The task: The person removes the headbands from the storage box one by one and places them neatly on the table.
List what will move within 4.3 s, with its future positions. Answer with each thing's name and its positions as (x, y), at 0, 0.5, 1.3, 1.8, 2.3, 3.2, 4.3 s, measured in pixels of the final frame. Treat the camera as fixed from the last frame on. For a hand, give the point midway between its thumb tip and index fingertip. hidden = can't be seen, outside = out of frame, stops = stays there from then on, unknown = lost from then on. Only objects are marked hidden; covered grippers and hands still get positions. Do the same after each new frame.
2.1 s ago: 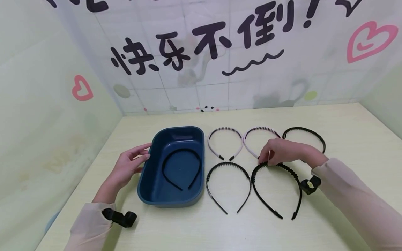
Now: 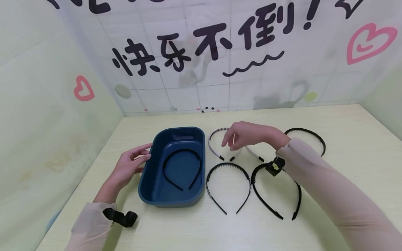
right hand: (220, 149) (198, 144) (172, 143) (164, 143) (157, 145) (160, 148) (167, 152)

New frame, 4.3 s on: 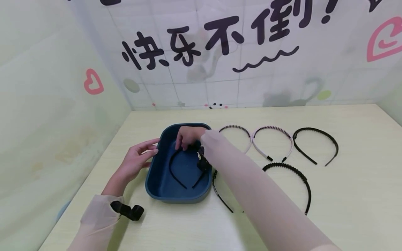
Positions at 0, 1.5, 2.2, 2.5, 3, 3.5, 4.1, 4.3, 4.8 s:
thin black toothed headband: (188, 166) (189, 156) (201, 145) (212, 144) (237, 143) (258, 147) (288, 150) (295, 152) (318, 162)
right hand: (174, 148) (171, 134) (184, 123) (196, 121) (218, 121) (239, 124) (269, 126) (276, 129) (295, 136)

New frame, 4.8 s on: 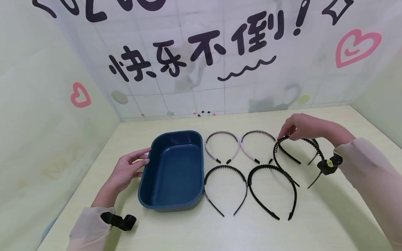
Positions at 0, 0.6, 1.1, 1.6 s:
thin black toothed headband: (298, 160) (313, 172) (322, 182) hidden
right hand: (278, 138) (291, 148) (298, 157) unknown

